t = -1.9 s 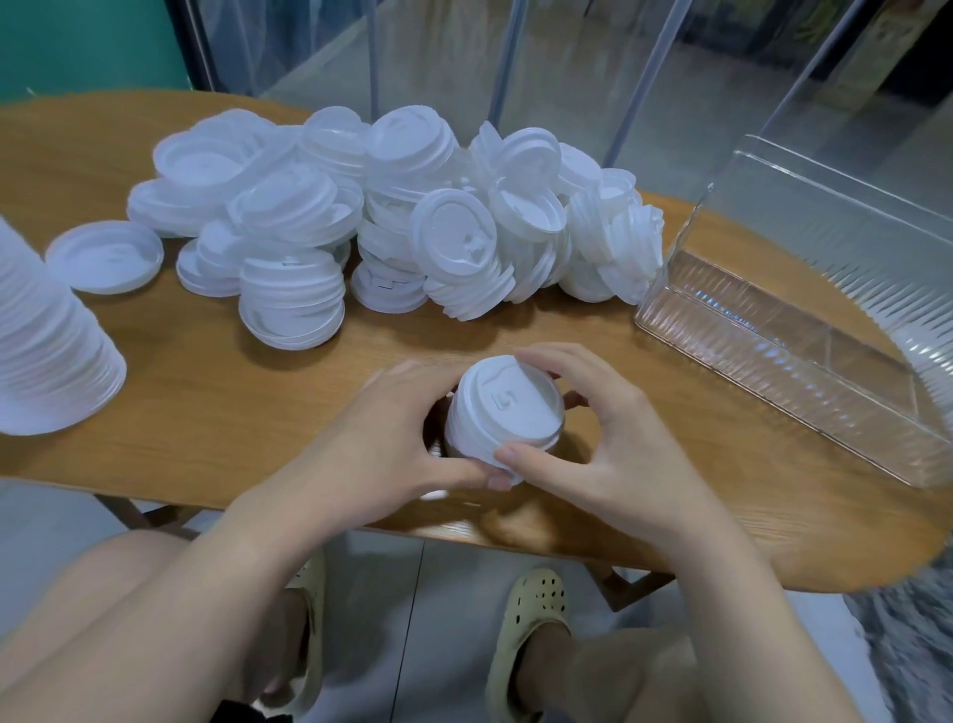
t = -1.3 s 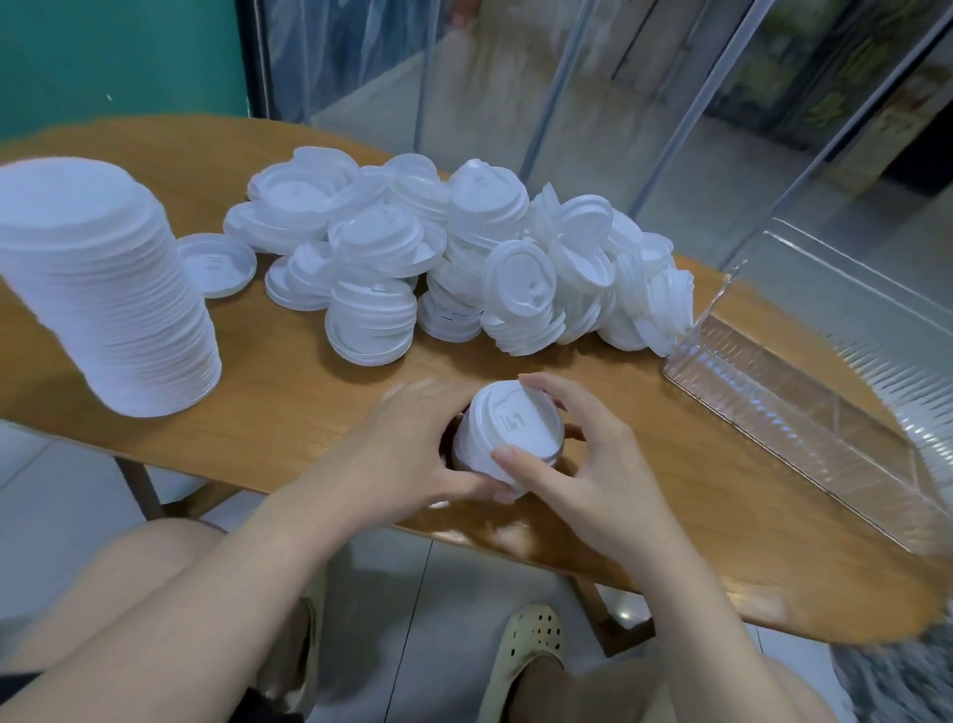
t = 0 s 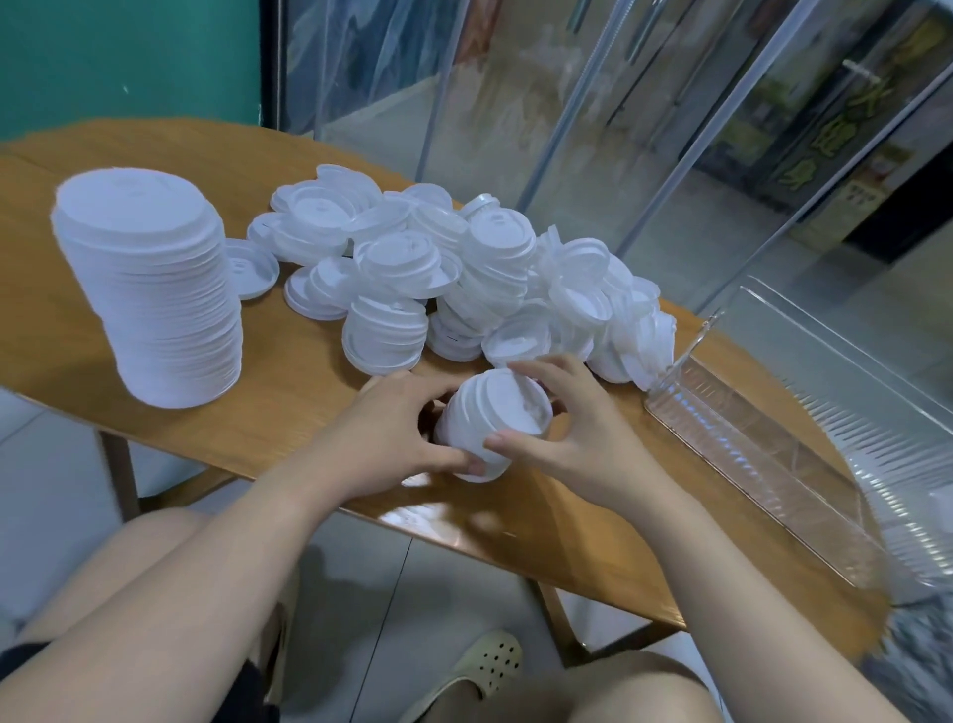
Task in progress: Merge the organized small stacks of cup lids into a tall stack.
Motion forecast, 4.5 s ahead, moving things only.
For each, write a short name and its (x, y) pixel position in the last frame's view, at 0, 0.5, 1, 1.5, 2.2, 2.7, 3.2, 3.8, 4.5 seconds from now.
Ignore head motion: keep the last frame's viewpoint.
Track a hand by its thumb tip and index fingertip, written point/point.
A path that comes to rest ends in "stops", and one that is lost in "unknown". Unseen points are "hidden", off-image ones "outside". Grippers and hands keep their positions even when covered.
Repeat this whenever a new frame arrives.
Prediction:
nested white cup lids: (581, 303) (581, 303) (581, 303) (574, 300) (563, 311) (542, 334) (513, 390) (499, 408) hidden
left hand: (488, 470)/(499, 385) (486, 465)/(495, 383) (484, 470)/(491, 384) (483, 469)/(496, 377) (479, 472)/(501, 386) (478, 471)/(498, 382) (481, 474)/(489, 393) (502, 461)/(497, 371) (502, 454)/(493, 363)
right hand: (483, 439)/(505, 366) (469, 442)/(490, 366) (533, 368)/(545, 333) (580, 322)/(578, 324) (570, 327)/(587, 336) (574, 327)/(591, 369) (545, 373)/(529, 395) (528, 382)/(512, 398) (565, 353)/(568, 346)

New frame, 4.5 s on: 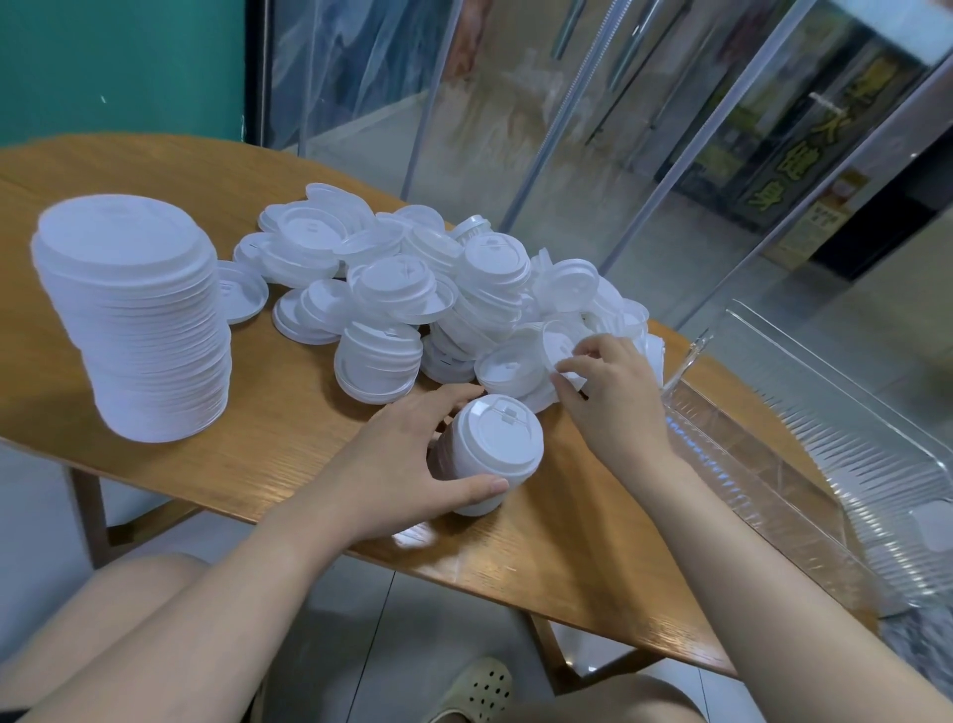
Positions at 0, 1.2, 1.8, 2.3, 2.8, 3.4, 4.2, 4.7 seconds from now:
nested white cup lids: (561, 353) (541, 399) (520, 426) (515, 436) hidden hidden hidden hidden
nested white cup lids: (508, 368) (508, 368) (508, 368) (508, 368) (508, 368) (508, 368) (578, 409) (513, 437)
left hand: (503, 486)/(492, 391) (512, 494)/(502, 399) (517, 500)/(505, 398) (520, 477)/(506, 399) (502, 491)/(483, 415) (519, 494)/(505, 411) (520, 498)/(504, 408) (517, 505)/(505, 411)
right hand: (561, 377)/(563, 370) (587, 393)/(571, 372) (564, 434)/(546, 408) (555, 445)/(532, 421) (534, 420)/(557, 379) (503, 412)/(544, 376) (584, 421)/(611, 365) (510, 453)/(512, 397)

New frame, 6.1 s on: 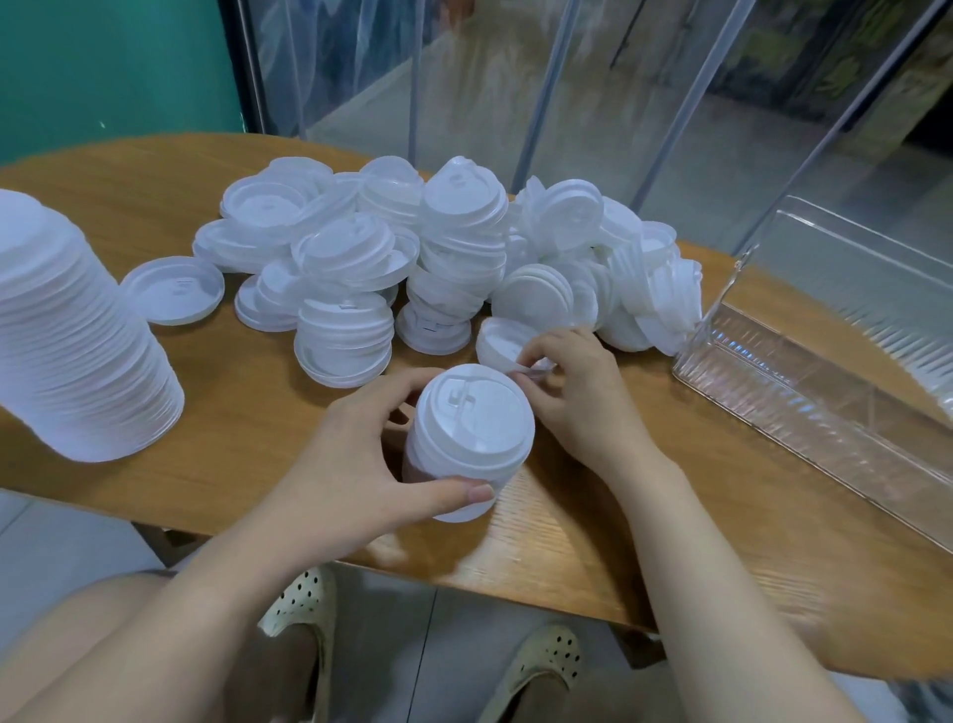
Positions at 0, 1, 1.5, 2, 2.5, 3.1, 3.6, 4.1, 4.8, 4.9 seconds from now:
nested white cup lids: (509, 346) (561, 337) (504, 391) (485, 406) (481, 408) hidden hidden hidden hidden hidden
white cup lid: hidden (504, 346) (504, 346) (504, 346) (504, 346) (517, 355) (551, 346) (590, 361) (595, 314) (595, 305)
nested white cup lids: hidden hidden hidden hidden hidden hidden (545, 352) (575, 368) (559, 443) (559, 443)
left hand: (490, 502)/(479, 381) (499, 501)/(480, 380) (497, 507)/(479, 384) (495, 485)/(482, 373) (490, 479)/(481, 368) (487, 477)/(466, 337) (479, 464)/(473, 364) (485, 481)/(473, 370) stops
right hand: (509, 376)/(522, 376) (617, 314)/(597, 306) (536, 350)/(517, 372) (510, 365)/(502, 393) (507, 369)/(501, 395) (506, 399)/(507, 377) (546, 369)/(560, 381) (542, 391)/(578, 394) (606, 328)/(606, 343) (625, 306)/(606, 322)

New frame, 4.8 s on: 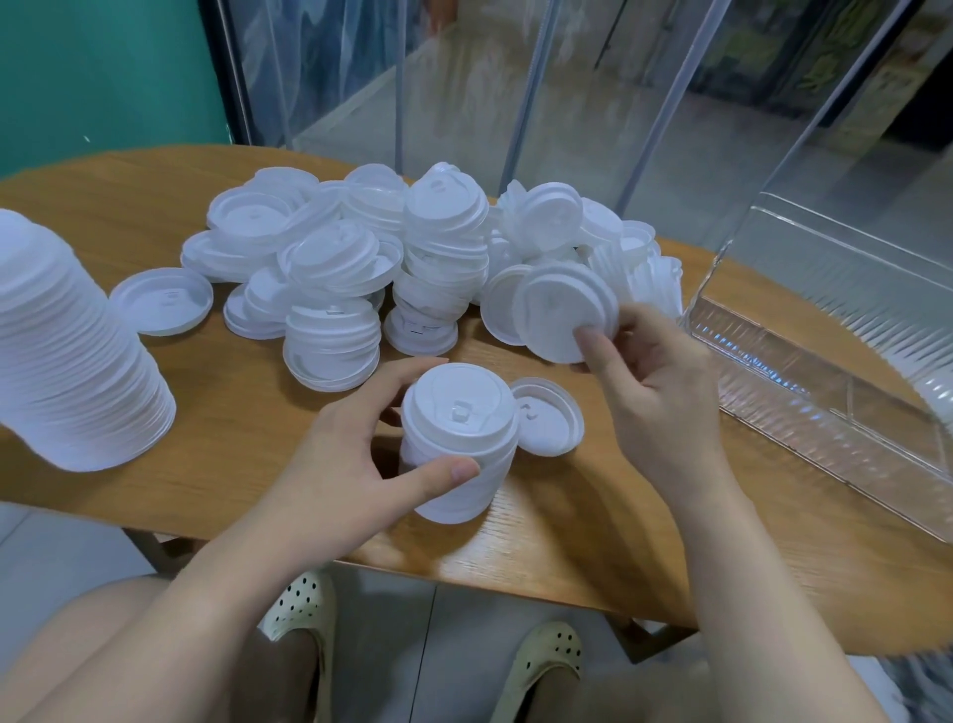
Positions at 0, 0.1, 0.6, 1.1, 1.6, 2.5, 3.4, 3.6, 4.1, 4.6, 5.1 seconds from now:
white cup lid: (566, 312) (565, 302) (458, 392) (451, 410) (458, 411) hidden hidden hidden hidden hidden hidden
nested white cup lids: (543, 417) (543, 417) (543, 417) (543, 417) (544, 423) (545, 430) (589, 388) (587, 391) (592, 389) (592, 375) (510, 381)
left hand: (472, 473)/(457, 367) (469, 474)/(458, 369) (484, 480)/(461, 368) (474, 474)/(450, 348) (468, 465)/(455, 357) (462, 463)/(455, 364) (463, 461)/(458, 364) (461, 461)/(456, 363) (462, 460)/(457, 365) (463, 466)/(454, 366) (470, 469)/(461, 369)
right hand: (583, 325)/(584, 339) (599, 303)/(584, 320) (508, 344)/(508, 405) (492, 363)/(480, 387) (493, 365)/(483, 399) (519, 471)/(526, 406) (602, 354)/(575, 383) (582, 382)/(583, 361) (587, 386)/(594, 339) (558, 393)/(597, 340) (504, 409)/(514, 335)

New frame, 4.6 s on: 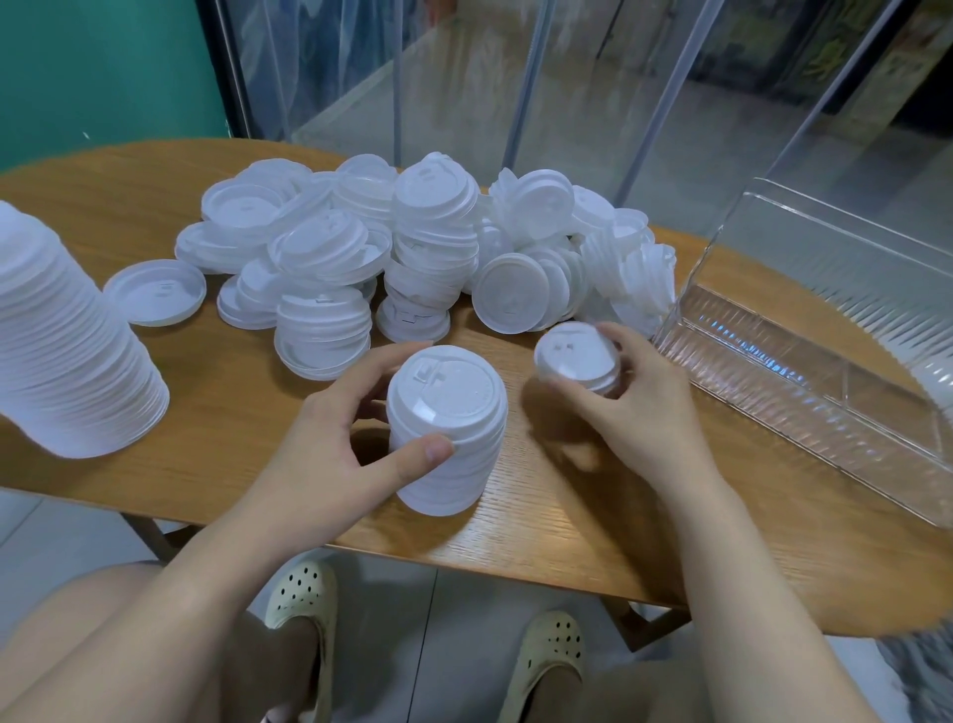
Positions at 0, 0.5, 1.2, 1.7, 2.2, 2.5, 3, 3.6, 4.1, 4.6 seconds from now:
short stack of white cup lids: (444, 459) (445, 459) (441, 463) (440, 461) (440, 452) (436, 447) (438, 450) (467, 457) stops
nested white cup lids: (578, 359) (490, 359) (446, 392) (444, 391) hidden hidden hidden hidden hidden hidden
nested white cup lids: (511, 292) (511, 292) (511, 292) (511, 292) (511, 292) (500, 297) (547, 347) (591, 349) (550, 396) (560, 377)
white cup lid: hidden hidden hidden hidden hidden hidden (509, 341) (499, 323) stops
left hand: (446, 447)/(439, 350) (452, 450)/(446, 354) (460, 461)/(446, 358) (460, 464)/(448, 360) (456, 471)/(446, 363) (446, 472)/(443, 361) (447, 471)/(443, 358) (468, 476)/(463, 370) stops
right hand: (547, 379)/(586, 326) (485, 391)/(498, 319) (446, 442)/(445, 342) (445, 453)/(444, 341) (508, 315)/(537, 260) (525, 299)/(532, 281) (571, 321)/(571, 321) (626, 349)/(630, 345) (548, 417)/(573, 366) (539, 403)/(564, 355)

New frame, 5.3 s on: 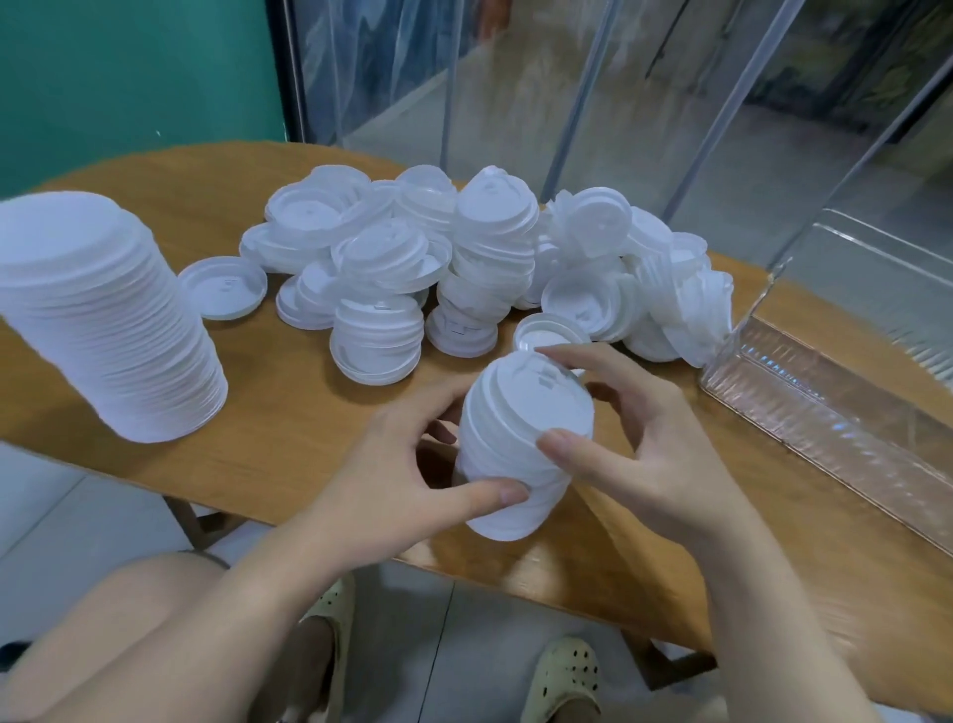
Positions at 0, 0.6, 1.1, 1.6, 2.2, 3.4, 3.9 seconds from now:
white cup lid: hidden hidden hidden hidden hidden (605, 328) (622, 305)
left hand: (520, 490)/(514, 380) (530, 486)/(523, 382) (529, 482)/(515, 360) (530, 477)/(517, 371) (537, 484)/(521, 365) (540, 490)/(525, 364) (546, 473)/(533, 357)
right hand: (541, 435)/(540, 359) (537, 430)/(529, 358) (545, 435)/(546, 368) (531, 433)/(538, 366) (585, 375)/(556, 354) (596, 346)/(613, 341) (688, 299)/(659, 303)

